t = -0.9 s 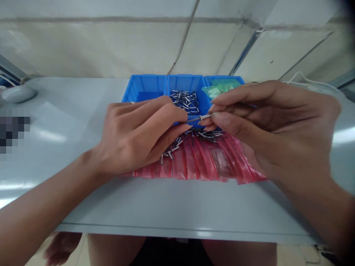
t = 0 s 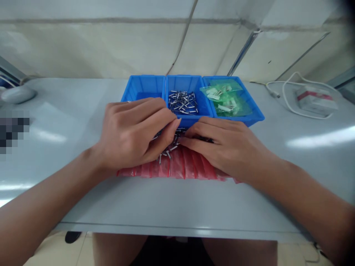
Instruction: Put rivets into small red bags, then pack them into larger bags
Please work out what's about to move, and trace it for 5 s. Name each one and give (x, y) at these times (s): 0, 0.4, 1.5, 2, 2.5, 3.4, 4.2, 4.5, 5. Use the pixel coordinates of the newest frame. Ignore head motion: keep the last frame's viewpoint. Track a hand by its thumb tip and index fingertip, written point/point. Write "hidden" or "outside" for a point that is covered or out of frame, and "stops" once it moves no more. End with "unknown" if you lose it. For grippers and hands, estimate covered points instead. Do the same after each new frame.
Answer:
silver rivet: hidden (193, 122) (193, 105) hidden hidden hidden hidden hidden hidden
silver rivet: hidden hidden hidden hidden hidden hidden (192, 120) (197, 105) hidden
left hand: (173, 124)/(169, 131) (187, 137)/(186, 121) (167, 120)/(154, 138) unknown
right hand: (194, 140)/(182, 144) (201, 124)/(196, 122) (214, 110)/(212, 94) (202, 135)/(186, 139) unknown

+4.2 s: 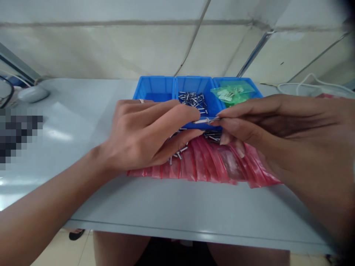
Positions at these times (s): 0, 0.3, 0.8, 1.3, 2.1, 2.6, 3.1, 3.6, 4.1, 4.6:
silver rivet: (206, 120) (211, 105) hidden hidden hidden hidden hidden hidden hidden hidden
left hand: (192, 127)/(189, 125) (186, 117)/(166, 135) (180, 113)/(153, 137) (179, 115)/(154, 139) (194, 131)/(196, 119) (190, 124)/(170, 136) unknown
right hand: (218, 119)/(223, 113) (227, 109)/(230, 91) (206, 147)/(183, 143) (205, 144)/(182, 140) (212, 131)/(209, 122) (217, 121)/(223, 118) (196, 150)/(176, 148) (204, 140)/(185, 145) (222, 117)/(227, 109) (210, 134)/(191, 131)

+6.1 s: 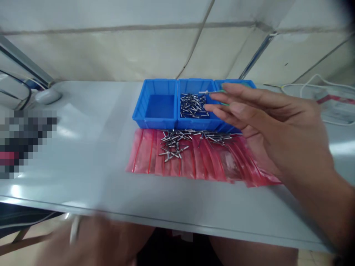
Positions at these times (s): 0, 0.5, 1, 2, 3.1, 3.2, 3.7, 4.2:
silver rivet: hidden hidden hidden hidden hidden hidden (196, 140) (197, 131)
right hand: (224, 109)/(225, 91) (202, 143)/(183, 141) (196, 142)/(184, 146) (212, 130)/(195, 129) (202, 139)/(191, 141) (204, 137)/(195, 141) (207, 134)/(205, 138) (210, 130)/(215, 130)

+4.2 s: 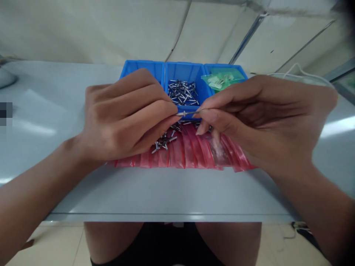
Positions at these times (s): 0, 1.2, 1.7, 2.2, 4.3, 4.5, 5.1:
silver rivet: hidden hidden hidden hidden (182, 121) (186, 109) (189, 111)
left hand: (170, 117)/(171, 116) (157, 107)/(161, 118) (159, 110)/(161, 118) (169, 115)/(170, 115) (172, 110)/(158, 114) (178, 118)/(172, 106) (178, 118)/(172, 114)
right hand: (200, 112)/(206, 111) (185, 140)/(173, 143) (183, 145)/(170, 148) (197, 115)/(190, 118) (195, 119)/(191, 123) (202, 109)/(208, 100) (202, 109)/(213, 103)

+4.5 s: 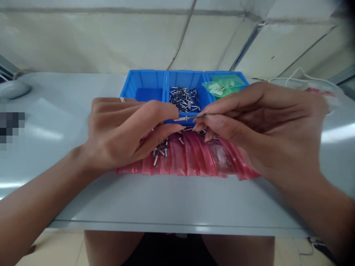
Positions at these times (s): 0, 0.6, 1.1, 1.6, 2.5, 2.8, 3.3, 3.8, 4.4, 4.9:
silver rivet: hidden hidden hidden hidden (189, 115) (197, 115) (207, 99) hidden hidden hidden
left hand: (179, 126)/(172, 115) (178, 126)/(173, 123) (165, 116)/(153, 133) (168, 115)/(146, 137) (163, 114)/(165, 116) (165, 119)/(166, 113) (158, 112)/(166, 110) (159, 110)/(166, 112) (158, 109)/(167, 107) (176, 132)/(173, 123)
right hand: (202, 118)/(207, 110) (202, 118)/(212, 113) (205, 126)/(185, 127) (188, 150)/(171, 150) (202, 118)/(200, 116) (204, 119)/(205, 110) (219, 103)/(219, 90) (218, 131)/(212, 144) (212, 127)/(198, 134) (204, 120)/(212, 121)

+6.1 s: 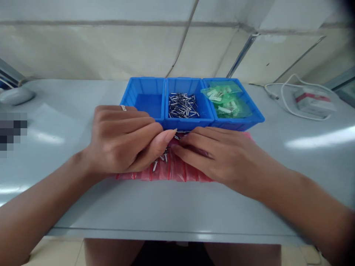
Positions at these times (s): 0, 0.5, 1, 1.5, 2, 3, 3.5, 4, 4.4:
silver rivet: hidden hidden (192, 132) (191, 124) hidden hidden hidden hidden hidden
left hand: (165, 130)/(147, 148) (166, 129)/(146, 148) (177, 134)/(170, 129) (172, 130)/(167, 131) (159, 125)/(153, 140) (154, 128)/(148, 145) (159, 132)/(152, 147) (164, 122)/(171, 106) (162, 124)/(173, 122)
right hand: (190, 150)/(176, 153) (190, 144)/(177, 141) (195, 129)/(200, 133) (196, 125)/(202, 119) (212, 114)/(199, 99) (180, 148)/(164, 150) (184, 149)/(169, 147) (203, 130)/(189, 127) (205, 124)/(202, 124)

